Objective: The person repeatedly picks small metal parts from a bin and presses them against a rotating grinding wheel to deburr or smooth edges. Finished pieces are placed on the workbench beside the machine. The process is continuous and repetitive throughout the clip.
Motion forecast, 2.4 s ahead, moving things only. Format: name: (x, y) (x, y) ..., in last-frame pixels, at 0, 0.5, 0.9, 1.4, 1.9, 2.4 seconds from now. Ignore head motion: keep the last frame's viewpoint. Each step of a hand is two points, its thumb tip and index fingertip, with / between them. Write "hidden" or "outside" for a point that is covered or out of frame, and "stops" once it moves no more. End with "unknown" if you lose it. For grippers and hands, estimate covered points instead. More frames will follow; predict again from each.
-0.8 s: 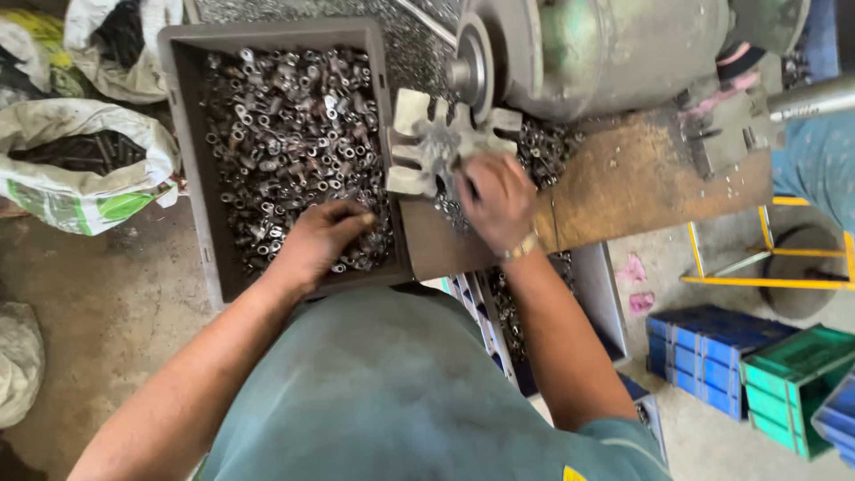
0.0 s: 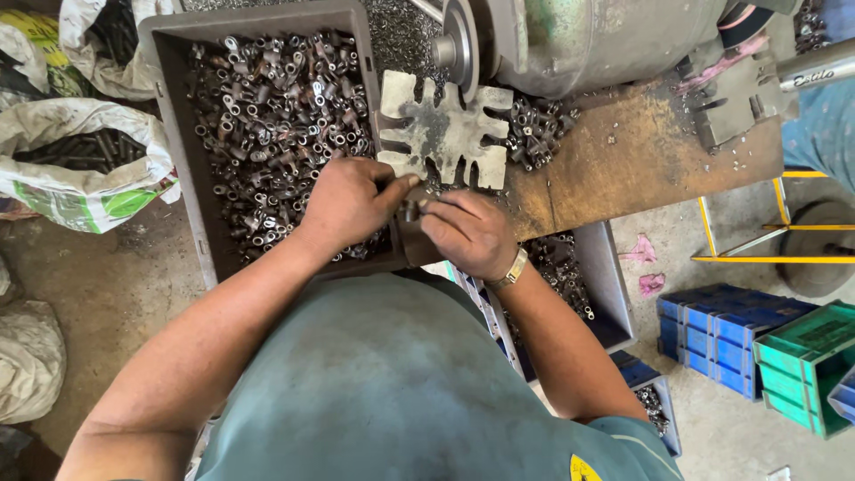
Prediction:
small dark metal tube fitting: (414, 208) (424, 194) (485, 132) (489, 115) (449, 153) (473, 164)
left hand: (406, 180)/(387, 190) (414, 189)/(429, 163) (412, 210)/(416, 190) (369, 234)/(369, 216) (298, 195)/(295, 191) (291, 173)/(292, 161)
right hand: (434, 218)/(433, 213) (422, 215)/(442, 188) (466, 131)/(489, 123) (478, 114)/(504, 109) (452, 159)/(468, 155) (471, 175)/(489, 172)

